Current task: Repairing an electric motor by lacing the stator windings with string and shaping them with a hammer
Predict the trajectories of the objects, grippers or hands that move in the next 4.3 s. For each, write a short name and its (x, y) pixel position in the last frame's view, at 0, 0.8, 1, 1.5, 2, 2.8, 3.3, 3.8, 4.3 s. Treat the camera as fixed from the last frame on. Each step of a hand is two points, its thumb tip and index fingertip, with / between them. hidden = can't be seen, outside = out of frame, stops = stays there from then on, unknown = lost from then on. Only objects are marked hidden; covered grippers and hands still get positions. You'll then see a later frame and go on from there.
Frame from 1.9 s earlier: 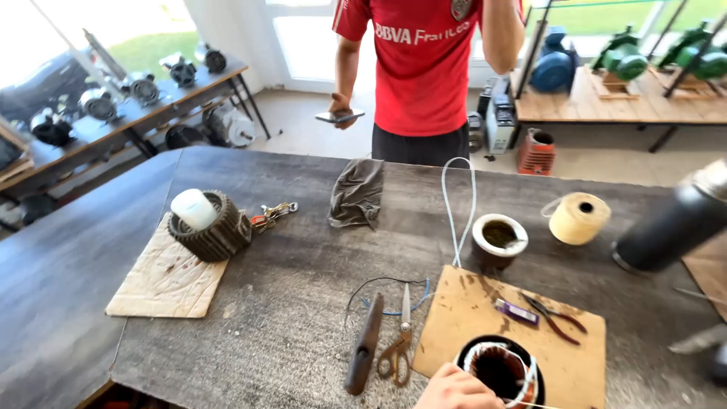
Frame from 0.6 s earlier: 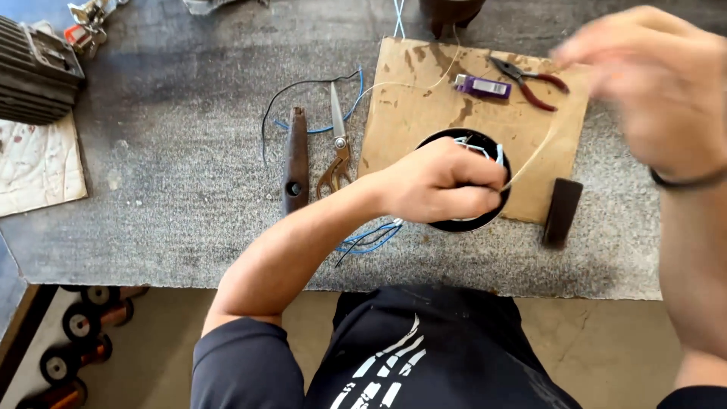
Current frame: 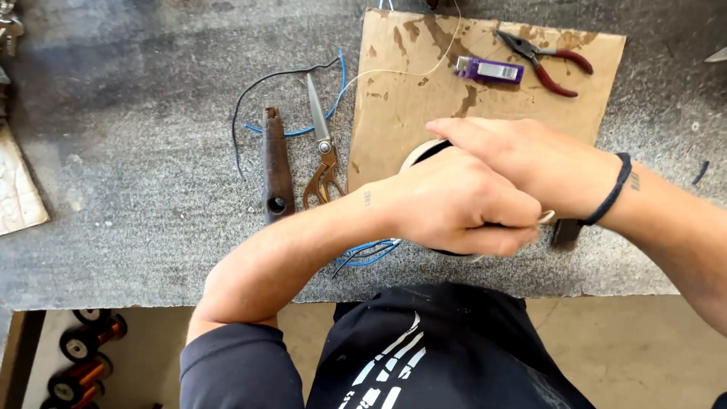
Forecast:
cream motor stator with copper windings: (452, 195) (458, 204) (458, 207) (459, 203) (463, 195) (456, 209) stops
cream lacing string: (548, 216) (465, 243) (461, 240) (438, 243) (506, 266) (476, 284) (467, 290) (496, 312) (521, 301)
left hand: (534, 228)/(486, 223) (510, 198)/(467, 205) (506, 193)/(466, 204) (501, 199)/(462, 207) (510, 334)/(461, 310) (482, 359)/(453, 359) (496, 387)/(451, 369) (478, 378)/(444, 378) (516, 376)/(490, 390)
right hand: (470, 178)/(430, 131) (474, 188)/(453, 159) (484, 198)/(421, 128) (462, 178)/(464, 152) (544, 203)/(527, 182) (435, 276)/(469, 244) (424, 272)/(479, 256) (430, 272)/(459, 255) (429, 276)/(461, 246)

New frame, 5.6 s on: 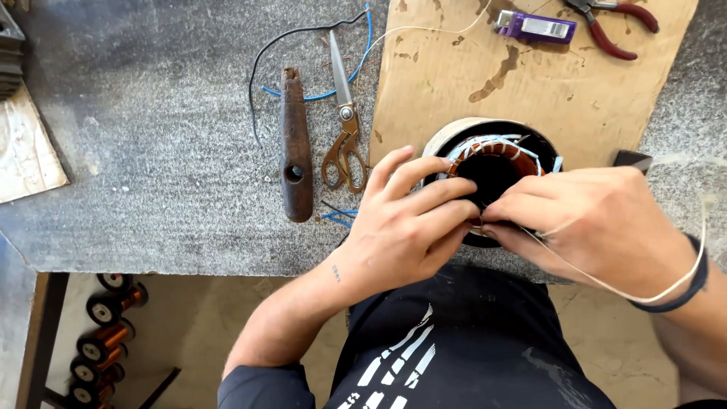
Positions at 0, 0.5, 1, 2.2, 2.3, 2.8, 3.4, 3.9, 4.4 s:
cream motor stator with copper windings: (492, 180) (489, 178) (492, 178) (496, 173) (493, 173) (494, 173) (498, 171) (490, 163) (473, 167)
cream lacing string: (625, 293) (628, 280) (630, 312) (628, 299) (624, 313) (634, 222) (707, 323) (641, 218) (586, 183)
left hand: (471, 217)/(469, 212) (475, 211)/(459, 213) (474, 208)/(454, 217) (478, 213)/(454, 223) (479, 211)/(455, 221) (482, 217)/(462, 218) (517, 254)/(497, 248) (536, 234)/(504, 222) (562, 221)/(519, 235)
right hand: (487, 220)/(497, 215) (493, 226)/(508, 216) (494, 234)/(506, 224) (503, 237)/(499, 224) (500, 235)/(495, 221) (564, 238)/(513, 214) (633, 341)/(536, 277) (547, 181)/(519, 80) (509, 184)/(478, 109)

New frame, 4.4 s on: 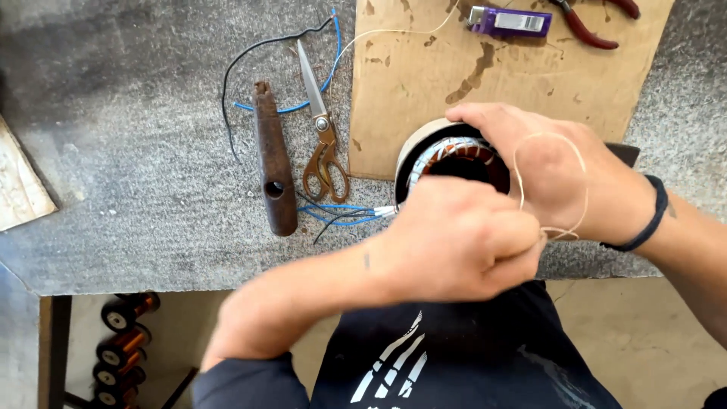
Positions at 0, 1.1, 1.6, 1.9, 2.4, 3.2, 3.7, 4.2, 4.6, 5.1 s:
cream motor stator with copper windings: (454, 176) (467, 185) (467, 185) (467, 185) (472, 187) (482, 69) (452, 113) (442, 115) stops
cream lacing string: (562, 199) (515, 288) (555, 337) (496, 350) (559, 224) (578, 162) (591, 123) (476, 276) (499, 236) (499, 236)
tapered dark wooden tool with a hole: (274, 160) (274, 160) (274, 160) (274, 160) (274, 160) (274, 160) (274, 160) (274, 160) (251, 163) (412, 255)
left hand: (540, 239)/(497, 254) (562, 366)/(506, 349) (493, 343)/(462, 340) (472, 398)/(480, 379) (447, 152)/(470, 111) (432, 141)/(488, 82) (438, 193)/(467, 144) (377, 184)/(351, 135) (257, 238)/(234, 212) (380, 337)/(386, 285)
right hand: (489, 196)/(454, 119) (566, 313)/(541, 297) (576, 295)/(565, 280) (490, 318)/(465, 292) (541, 242)/(527, 251) (568, 92)/(551, 73) (553, 113)/(522, 111) (471, 265)/(463, 256) (667, 220)/(663, 206) (568, 221)/(560, 218)

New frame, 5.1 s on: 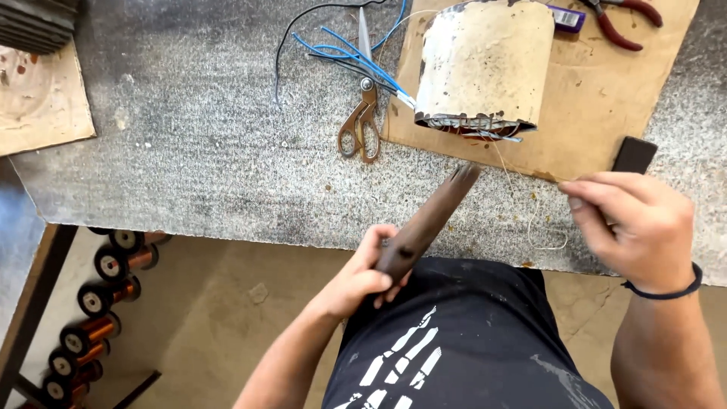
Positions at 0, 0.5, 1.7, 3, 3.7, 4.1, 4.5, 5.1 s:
tapered dark wooden tool with a hole: (425, 225) (415, 201) (423, 204) (467, 168) (461, 168) (460, 178) (442, 173) (430, 173)
soft-faced hammer: hidden hidden hidden hidden (621, 150) (646, 155) (606, 188) (475, 147)
left hand: (387, 285)/(399, 241) (401, 246)/(395, 210) (407, 242)/(403, 203) (487, 216)/(465, 216) (468, 222)/(457, 221) (461, 234)/(442, 229) (443, 220)/(419, 216) (431, 219)/(407, 213)
right hand: (583, 188)/(576, 184) (682, 170)/(674, 157) (449, 129)/(462, 130) (705, 172)/(690, 155) (619, 193)/(632, 209) (661, 191)/(632, 198) (622, 220)/(619, 188) (490, 181)/(507, 160)

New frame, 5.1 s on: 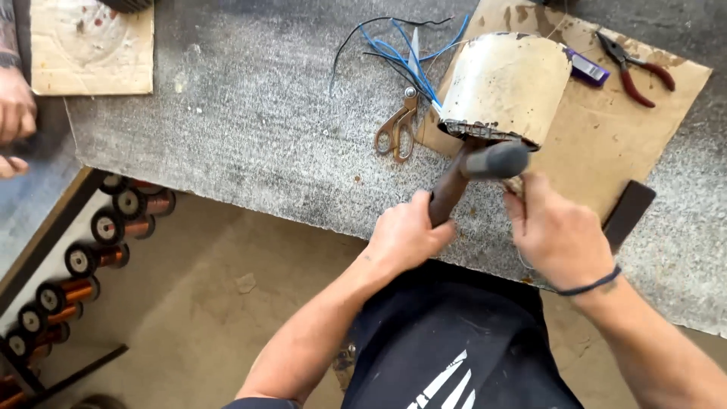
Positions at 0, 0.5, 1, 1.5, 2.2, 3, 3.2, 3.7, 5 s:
tapered dark wooden tool with a hole: (451, 185) (450, 181) (445, 179) (445, 183) (469, 188) (473, 190) (474, 184) (458, 195) (444, 171)
soft-faced hammer: (500, 166) (552, 201) (510, 162) (592, 172) (519, 186) (605, 231) (567, 238) (512, 148) (549, 207)
left hand: (449, 223)/(427, 215) (444, 220)/(421, 210) (439, 221)/(417, 210) (438, 233)/(423, 225) (461, 230)/(439, 217) (456, 237)/(432, 222) (462, 226)/(435, 211) (462, 237)/(432, 218) (436, 206)/(408, 196)
right hand: (508, 198)/(526, 182) (559, 237)/(570, 233) (528, 201)/(537, 191) (583, 208)/(582, 184) (535, 213)/(550, 207) (604, 262)/(603, 253) (579, 269)/(590, 260) (519, 180)/(523, 168) (554, 244)/(563, 236)

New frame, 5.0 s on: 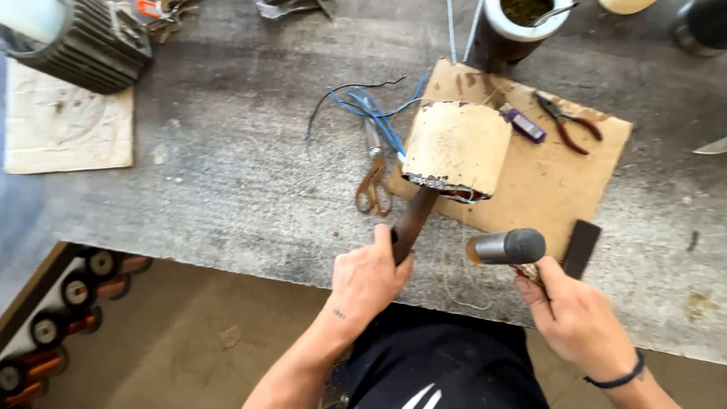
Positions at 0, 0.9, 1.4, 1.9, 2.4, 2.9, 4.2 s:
cream motor stator with copper windings: (457, 150) (457, 150) (457, 150) (457, 150) (467, 141) (477, 149) (474, 187)
cream lacing string: (460, 290) (460, 290) (460, 290) (460, 290) (463, 219) (494, 239) (508, 285)
tapered dark wooden tool with a hole: (413, 224) (392, 227) (271, 201) (274, 193) stops
soft-faced hammer: (511, 252) (523, 227) (622, 180) (637, 187) stops
left hand: (410, 257)/(383, 249) (388, 264)/(365, 258) (277, 231)/(250, 217) (366, 199)/(363, 164) (464, 198)/(496, 114) (485, 184)/(500, 139) (500, 179)/(497, 136)
right hand: (521, 286)/(528, 277) (528, 265)/(532, 244) (633, 208)/(646, 188) (464, 238)/(473, 232) (463, 232)/(454, 237) (513, 225)/(497, 228) (524, 195)/(529, 229)

